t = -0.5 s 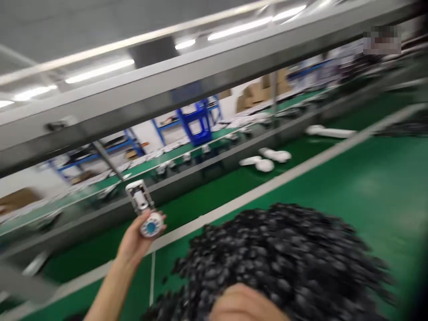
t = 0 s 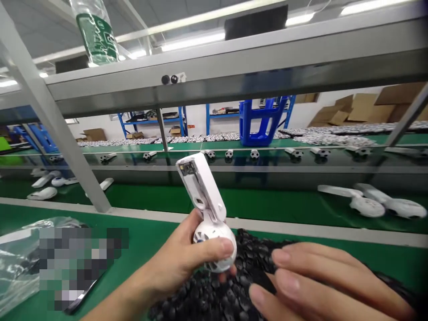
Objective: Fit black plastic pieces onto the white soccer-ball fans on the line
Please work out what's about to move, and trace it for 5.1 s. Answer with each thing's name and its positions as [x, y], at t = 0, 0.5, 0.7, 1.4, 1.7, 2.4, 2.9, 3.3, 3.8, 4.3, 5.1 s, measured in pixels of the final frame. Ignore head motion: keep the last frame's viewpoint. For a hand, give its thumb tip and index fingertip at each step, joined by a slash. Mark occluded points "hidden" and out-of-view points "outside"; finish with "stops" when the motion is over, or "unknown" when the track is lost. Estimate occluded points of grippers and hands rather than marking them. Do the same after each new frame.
white soccer-ball fan: [209, 217] [220, 212] [229, 214] [240, 221] [245, 217] [202, 185] [194, 185] [204, 202] [212, 208] [214, 212] [203, 219]
black pentagon plastic piece: hidden hidden [240, 243] [235, 250] [225, 233] [209, 209] [201, 199] hidden hidden hidden hidden
black pentagon plastic piece: hidden hidden hidden hidden hidden hidden hidden hidden [236, 247] [239, 250] [235, 264]
left hand: [239, 242]/[228, 225] [232, 228]/[235, 217] [243, 236]/[243, 220] [257, 248]/[250, 232] [250, 254]/[249, 228] [231, 223]/[219, 204] [220, 212]/[194, 178] [228, 241]/[237, 220] [237, 254]/[249, 224] [242, 250]/[250, 236] [252, 263]/[250, 256]

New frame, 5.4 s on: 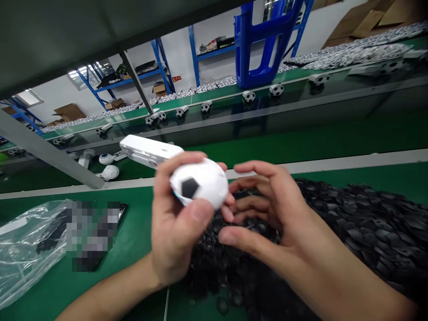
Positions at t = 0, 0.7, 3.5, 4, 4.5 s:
white soccer-ball fan: [184, 174] [201, 169] [219, 198] [217, 198] [222, 199]
black pentagon plastic piece: [189, 187] [199, 160] [211, 174] [212, 174] [218, 181]
black pentagon plastic piece: hidden [251, 191] hidden [248, 201] [237, 215]
left hand: [223, 190]/[202, 162] [210, 171]/[206, 154] [226, 190]/[214, 162] [225, 186]/[211, 166] [227, 193]/[214, 167]
right hand: [221, 226]/[221, 185] [242, 193]/[246, 195] unknown

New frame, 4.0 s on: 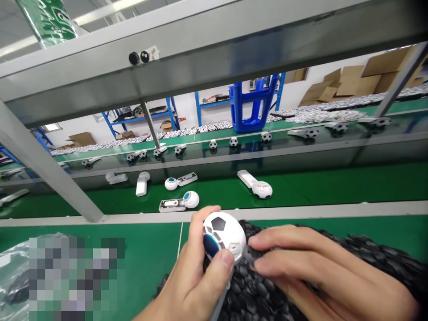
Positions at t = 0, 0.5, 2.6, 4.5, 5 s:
white soccer-ball fan: [223, 248] [228, 250] [227, 225] [231, 215] [200, 183]
white soccer-ball fan: [142, 183] [142, 183] [142, 183] [142, 183] [144, 210]
black pentagon plastic piece: [218, 223] [224, 230] [215, 217] hidden hidden
black pentagon plastic piece: [251, 255] [242, 269] hidden hidden hidden
left hand: [231, 239]/[216, 212] [233, 246]/[218, 214] [237, 253]/[212, 195] [223, 204]/[212, 187] [201, 199]/[195, 188]
right hand: [266, 267]/[256, 278] [248, 264]/[247, 264] unknown

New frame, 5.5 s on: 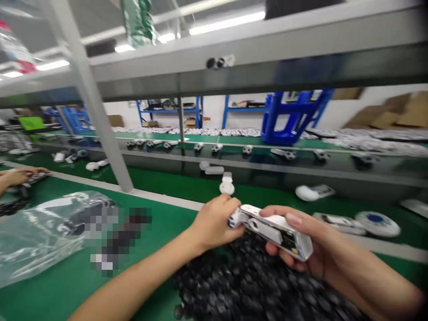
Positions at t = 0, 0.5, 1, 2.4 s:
white soccer-ball fan: [267, 228] [250, 201] [255, 197] [275, 204]
left hand: [244, 230]/[248, 212] [247, 200]/[256, 215] [257, 205]/[258, 207] [279, 231]/[270, 219]
right hand: [281, 204]/[262, 214] [279, 286]/[267, 272] [266, 266]/[260, 272] [324, 281]/[293, 263]

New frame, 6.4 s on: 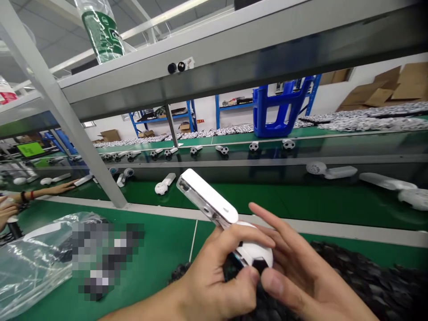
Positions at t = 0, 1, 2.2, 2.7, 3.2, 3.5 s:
white soccer-ball fan: [226, 221] [209, 206] [225, 220] [239, 230] [236, 230] [243, 237]
black pentagon plastic piece: [259, 265] [226, 215] [231, 215] [241, 234] [239, 233] [245, 241]
left hand: [263, 278]/[271, 250] [257, 251]/[234, 200] [258, 248]/[241, 205] [256, 274]/[251, 210] [257, 265]/[248, 214] [276, 293]/[256, 221]

